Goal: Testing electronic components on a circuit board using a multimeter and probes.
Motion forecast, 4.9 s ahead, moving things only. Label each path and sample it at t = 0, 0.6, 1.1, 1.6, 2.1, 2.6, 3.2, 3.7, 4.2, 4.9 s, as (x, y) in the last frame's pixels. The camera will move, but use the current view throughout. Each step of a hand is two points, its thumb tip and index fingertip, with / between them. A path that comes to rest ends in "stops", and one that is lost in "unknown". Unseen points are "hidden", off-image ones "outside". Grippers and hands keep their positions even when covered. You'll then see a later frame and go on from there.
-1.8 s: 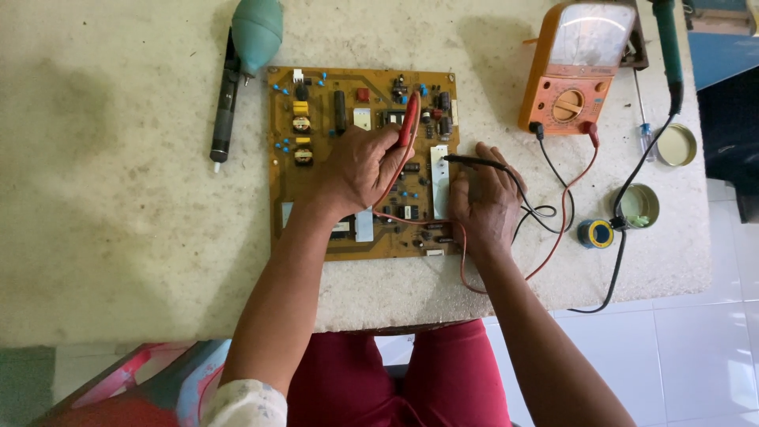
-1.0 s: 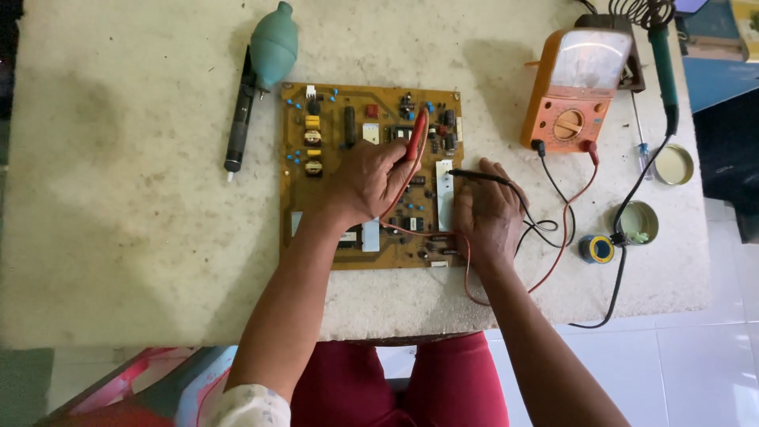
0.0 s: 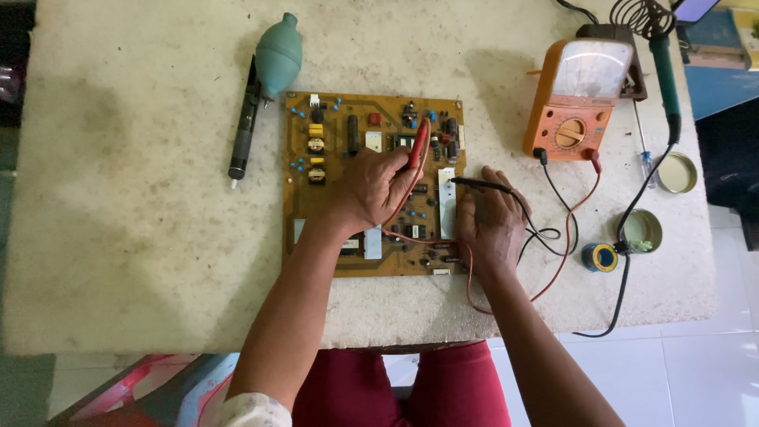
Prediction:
red multimeter probe: (420, 145) (417, 145) (373, 340) (387, 312) (401, 322) (405, 320) (407, 321) (405, 319) (407, 313) (402, 320)
left hand: (422, 168)/(421, 169) (418, 168)/(419, 168) (412, 326)/(415, 313) (409, 280)/(404, 263) (412, 290)/(408, 274) (413, 287)/(408, 270) (413, 284)/(408, 267) (413, 285)/(409, 268) (417, 282)/(410, 265) (411, 285)/(406, 270)

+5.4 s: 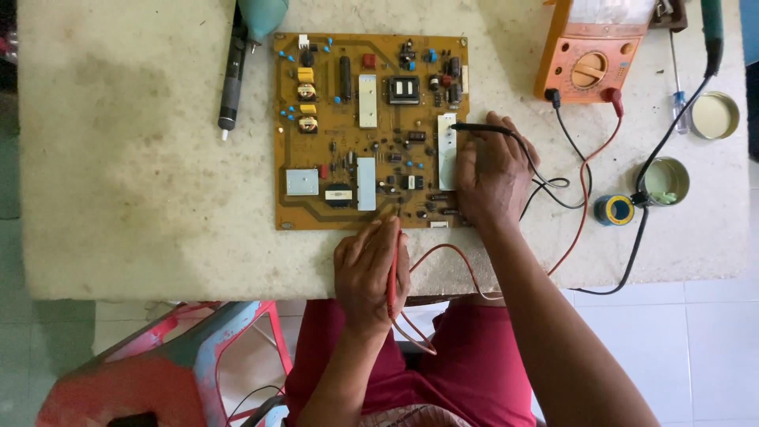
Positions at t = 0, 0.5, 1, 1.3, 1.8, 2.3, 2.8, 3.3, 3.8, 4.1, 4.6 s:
red multimeter probe: (394, 273) (308, 297) (261, 291) (268, 289) (274, 265) (274, 292) (217, 106) (237, 64) (231, 64) (228, 64) (236, 62)
black desoldering pump: (232, 72) (232, 72) (232, 72) (232, 72) (232, 72) (232, 72) (232, 72) (237, 0) (217, 23) stops
left hand: (405, 238)/(398, 221) (321, 268)/(317, 250) (274, 263)/(271, 247) (278, 259)/(277, 243) (279, 258)/(275, 247) (286, 262)/(282, 244) (247, 84)/(249, 69) (266, 47)/(265, 33) (260, 46)/(262, 32) (257, 43)/(259, 32) (267, 45)/(270, 35)

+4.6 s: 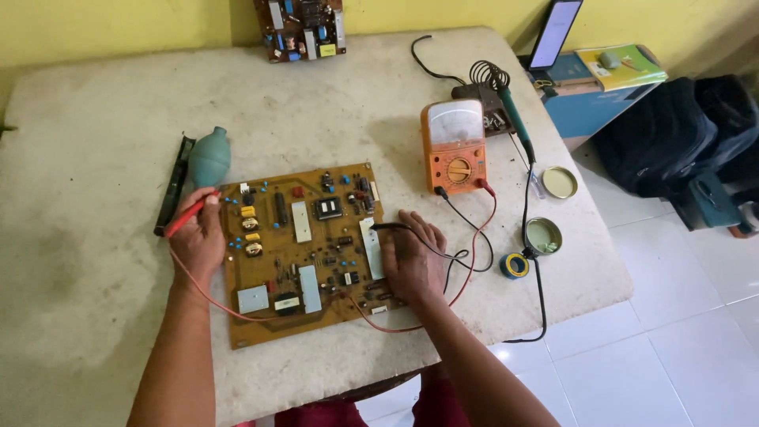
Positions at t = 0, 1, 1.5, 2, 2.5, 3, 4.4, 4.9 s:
red multimeter probe: (187, 215) (183, 210) (335, 164) (343, 168) (344, 168) (341, 167) (221, 218) (237, 220)
left hand: (213, 198)/(215, 189) (207, 192)/(209, 183) (357, 163)/(361, 156) (362, 169)/(365, 165) (362, 171)/(365, 167) (361, 168)/(364, 164) (268, 211)/(278, 215) (290, 214)/(300, 215)
right hand: (385, 240)/(389, 233) (386, 237)/(391, 232) (386, 240)/(390, 233) (386, 239)/(390, 232) (386, 240)/(390, 234) (386, 239)/(391, 236) (388, 239)/(391, 229) (376, 241)/(383, 218)

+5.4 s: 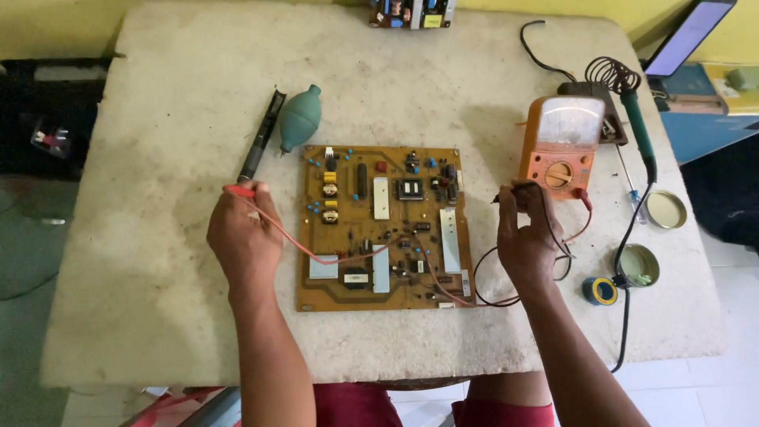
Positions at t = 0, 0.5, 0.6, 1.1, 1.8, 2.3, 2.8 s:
red multimeter probe: (242, 192) (261, 208) (260, 213) (269, 211) stops
large yellow-brown circuit board: (383, 225) (383, 225) (383, 225) (394, 222) (396, 145) (393, 136) (391, 138)
left hand: (262, 185)/(258, 187) (276, 210)/(273, 212) (273, 215)/(263, 217) (325, 231)/(305, 246) (302, 154)/(310, 171) (317, 147)/(321, 179) (321, 152)/(322, 184)
right hand: (503, 188)/(510, 182) (498, 210)/(513, 194) (494, 225)/(516, 214) (461, 238)/(482, 229) (437, 203)/(472, 178) (430, 231)/(480, 185) (430, 232)/(475, 187)

